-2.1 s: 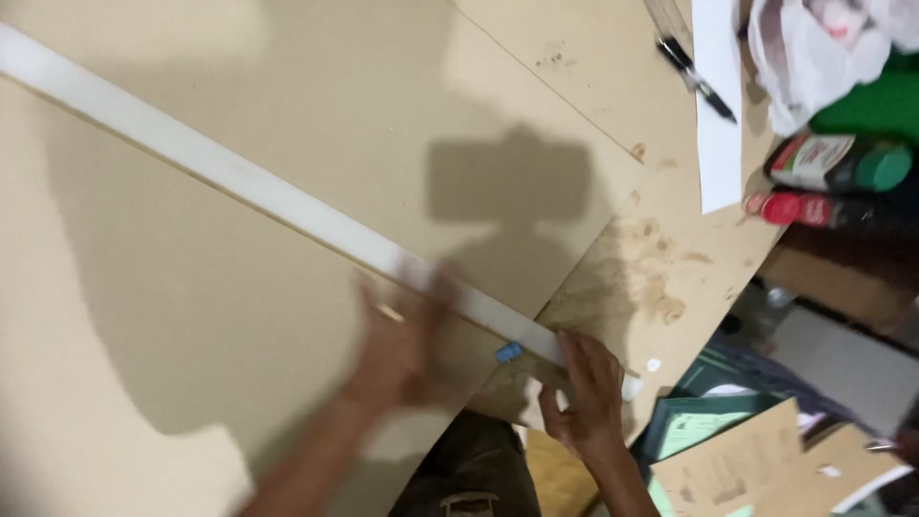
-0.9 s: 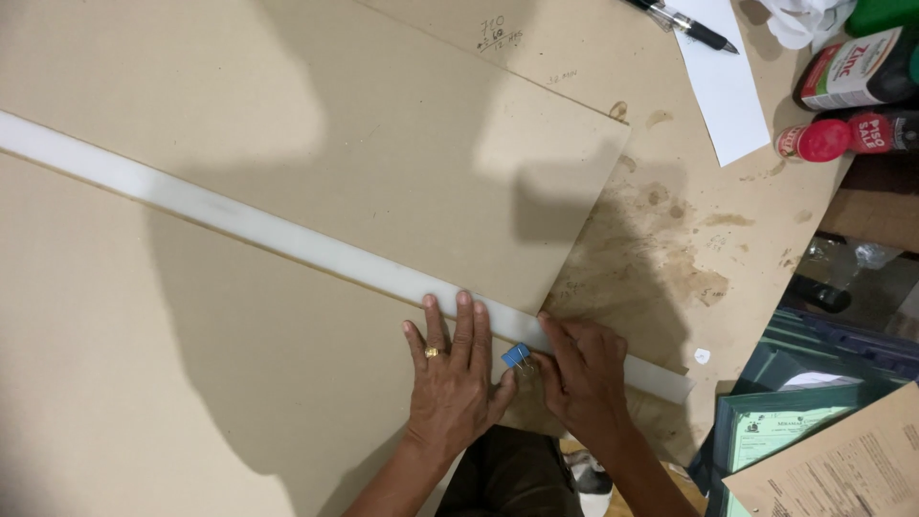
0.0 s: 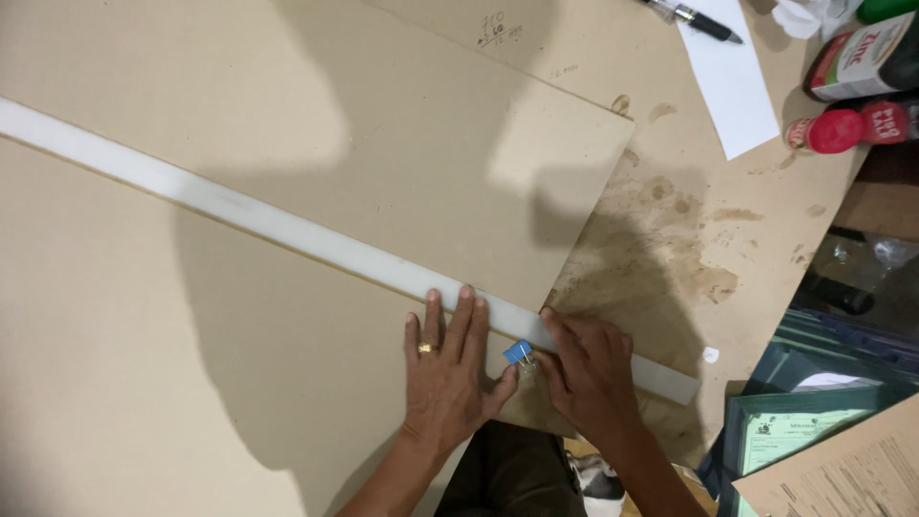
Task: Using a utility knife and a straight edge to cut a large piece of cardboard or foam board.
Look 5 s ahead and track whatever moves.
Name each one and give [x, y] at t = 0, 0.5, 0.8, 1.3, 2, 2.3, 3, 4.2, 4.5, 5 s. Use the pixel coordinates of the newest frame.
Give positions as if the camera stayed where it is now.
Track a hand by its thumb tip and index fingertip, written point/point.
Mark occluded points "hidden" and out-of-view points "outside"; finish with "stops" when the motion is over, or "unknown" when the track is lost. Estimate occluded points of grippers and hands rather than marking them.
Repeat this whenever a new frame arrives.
long white straight edge: [294, 233] [300, 234] [291, 230] [304, 233] [311, 233] [299, 222] [298, 225] [309, 231] [330, 229] [288, 215]
left hand: [518, 363]/[480, 300] [517, 362]/[471, 298] [517, 366]/[471, 298] [447, 309]/[345, 251] [449, 300]/[338, 237] [458, 312]/[341, 236] [467, 317]/[336, 234] [472, 310]/[346, 235] [361, 263]/[242, 220] [167, 180]/outside
right hand: [539, 352]/[546, 315] [538, 349]/[548, 317] [536, 351]/[548, 317] [572, 373]/[581, 349] [465, 356]/[459, 321] [578, 356]/[566, 347] [523, 352]/[516, 360] [488, 312]/[485, 306] [500, 308]/[493, 308] [480, 320]/[483, 317]

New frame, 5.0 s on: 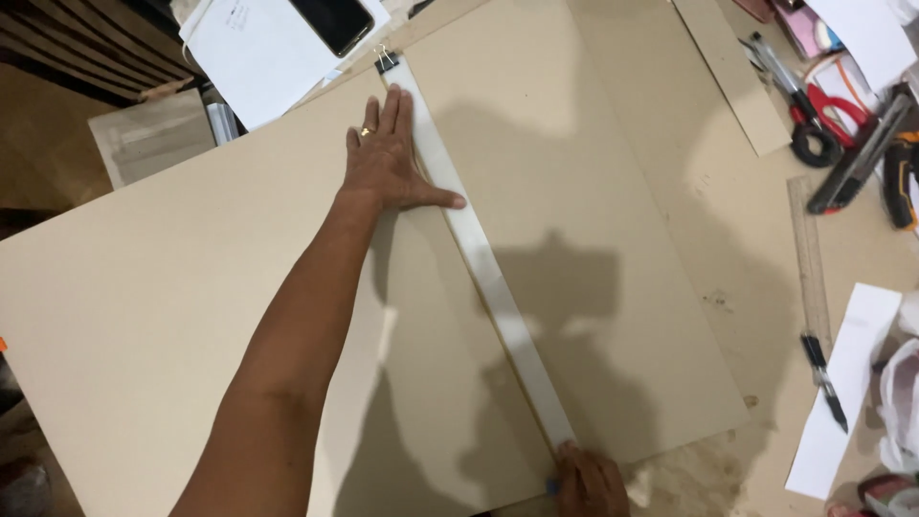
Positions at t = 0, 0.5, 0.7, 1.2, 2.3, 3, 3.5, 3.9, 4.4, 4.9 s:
long white straight edge: [481, 267] [482, 247] [482, 247] [482, 247] [466, 214] [468, 222] [468, 225] [468, 226] [465, 214] [466, 216]
left hand: [462, 208]/[403, 91] [449, 201]/[408, 95] [448, 200]/[410, 98] [449, 197]/[408, 96] [382, 21]/[382, 61] [385, 38]/[394, 58] [383, 50]/[394, 65] stops
right hand: [562, 453]/[565, 453] [554, 324]/[556, 322] [544, 269]/[547, 264] [473, 131]/[476, 133] [441, 53]/[430, 53] [429, 77]/[421, 75] [427, 77]/[418, 76] [428, 75]/[420, 75] [390, 102]/[416, 64] [393, 101]/[419, 67]

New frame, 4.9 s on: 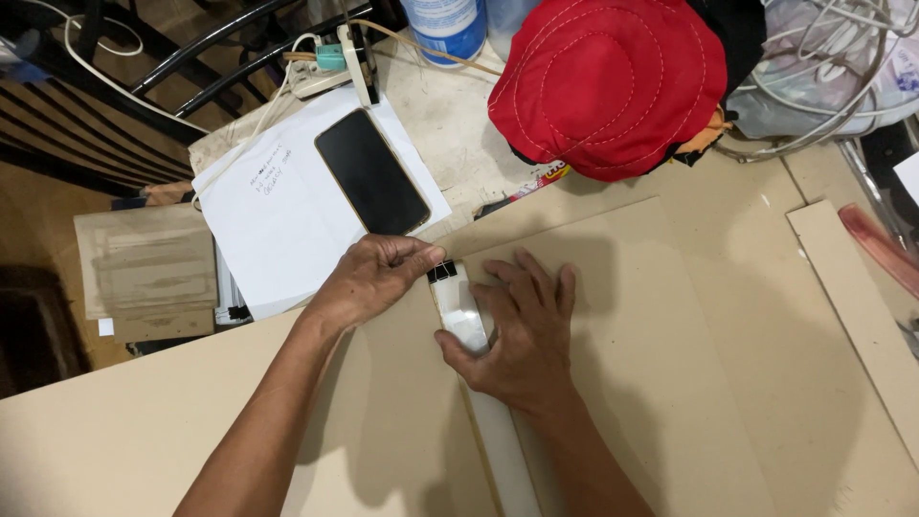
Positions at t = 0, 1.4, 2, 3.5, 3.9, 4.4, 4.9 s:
left hand: [435, 252]/[440, 263] [436, 252]/[441, 262] [435, 256]/[440, 262] [482, 402]/[473, 349] [520, 471]/[484, 354] [524, 515]/[487, 349] [513, 513]/[483, 347]
right hand: [437, 329]/[476, 293] [439, 330]/[474, 291] [441, 333]/[476, 292] [501, 298]/[503, 271] [552, 278]/[531, 262] [566, 276]/[553, 258] outside

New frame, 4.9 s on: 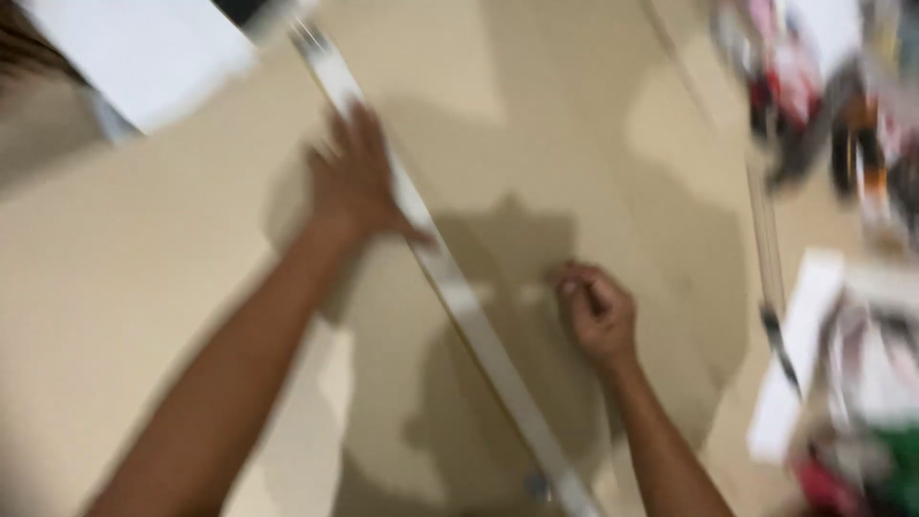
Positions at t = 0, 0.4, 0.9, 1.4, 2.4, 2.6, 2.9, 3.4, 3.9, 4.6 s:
long white straight edge: [448, 280] [448, 280] [448, 280] [448, 280] [448, 280] [448, 280] [428, 257] stops
left hand: [425, 248]/[369, 114] [506, 383]/[462, 284] [530, 434]/[476, 325] [532, 434]/[475, 326] [272, 65]/[265, 56] [275, 30]/[286, 51] [289, 28]/[294, 45] [296, 21]/[307, 52] stops
right hand: [572, 283]/[561, 277] [611, 460]/[611, 440] [570, 488]/[571, 479] [568, 481]/[565, 475] [377, 215]/[389, 161] [352, 175]/[368, 118] [355, 172]/[371, 118] [353, 172]/[366, 123] [354, 174]/[364, 127] [355, 170]/[361, 130]

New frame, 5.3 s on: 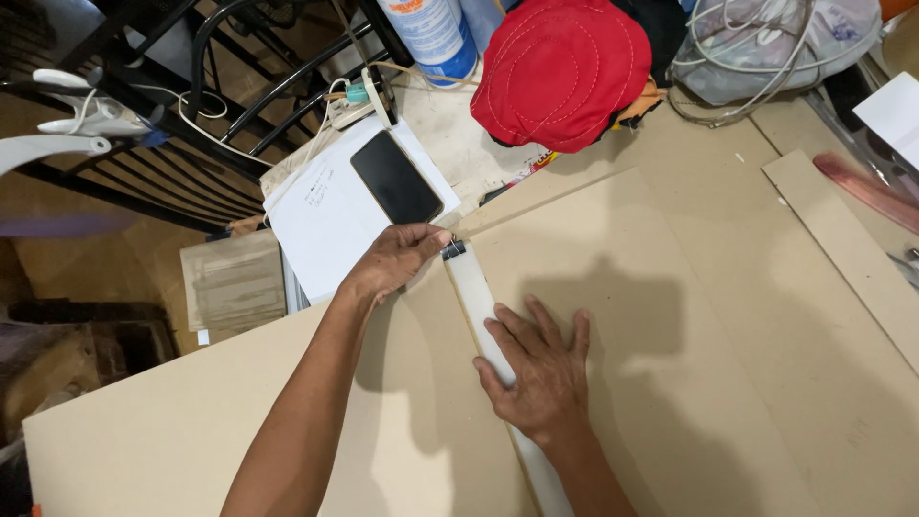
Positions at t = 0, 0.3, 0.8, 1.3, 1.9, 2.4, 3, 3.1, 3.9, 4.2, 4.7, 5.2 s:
long white straight edge: [528, 438] [531, 437] [533, 438] [533, 438] [536, 439] [561, 479] stops
left hand: [450, 233]/[453, 244] [451, 233]/[454, 244] [452, 233]/[454, 246] [451, 233]/[453, 245] [454, 248]/[455, 244] [465, 273]/[442, 226] [537, 512]/[529, 424] outside/[530, 425] outside outside outside outside
right hand: [479, 359]/[490, 326] [480, 358]/[491, 328] [479, 361]/[491, 329] [477, 360]/[489, 329] [479, 360]/[491, 330] [479, 362]/[490, 329] [573, 336]/[559, 314] [567, 332]/[556, 314] outside outside outside outside

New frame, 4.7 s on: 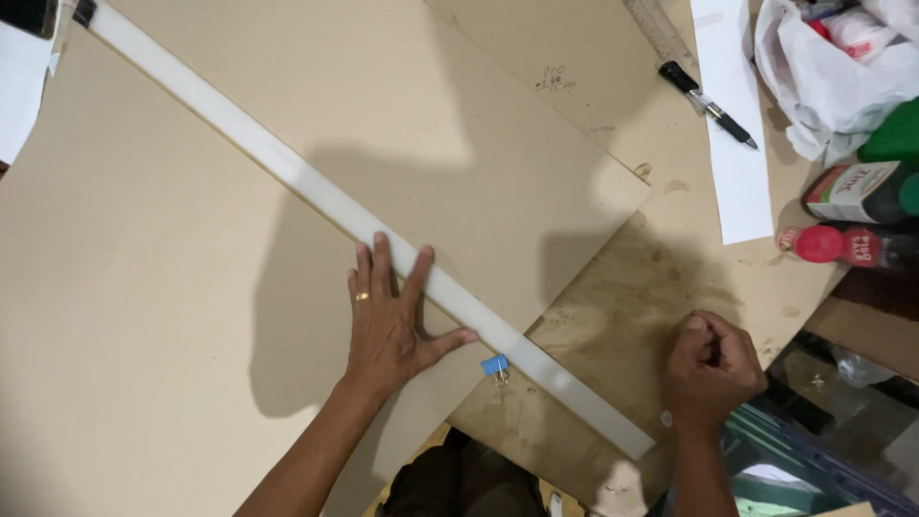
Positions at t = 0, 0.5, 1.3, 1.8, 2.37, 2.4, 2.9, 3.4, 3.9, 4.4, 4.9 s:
dark grey utility knife: hidden hidden outside outside [234, 2] outside outside outside outside outside outside
left hand: [474, 341]/[428, 249] [464, 321]/[448, 267] [264, 130]/[185, 73] [248, 120]/[133, 35] [220, 115]/[115, 31] [219, 114]/[113, 29] [219, 116]/[117, 24] [216, 120]/[118, 23] [219, 124]/[118, 22] [231, 126]/[118, 22] [222, 125]/[105, 20]
right hand: [709, 329]/[696, 315] [706, 323]/[696, 319] outside/[688, 33] outside [281, 33]/outside [266, 29]/outside [145, 19]/outside [136, 15]/outside [129, 18]/outside [116, 15]/outside [132, 18]/outside

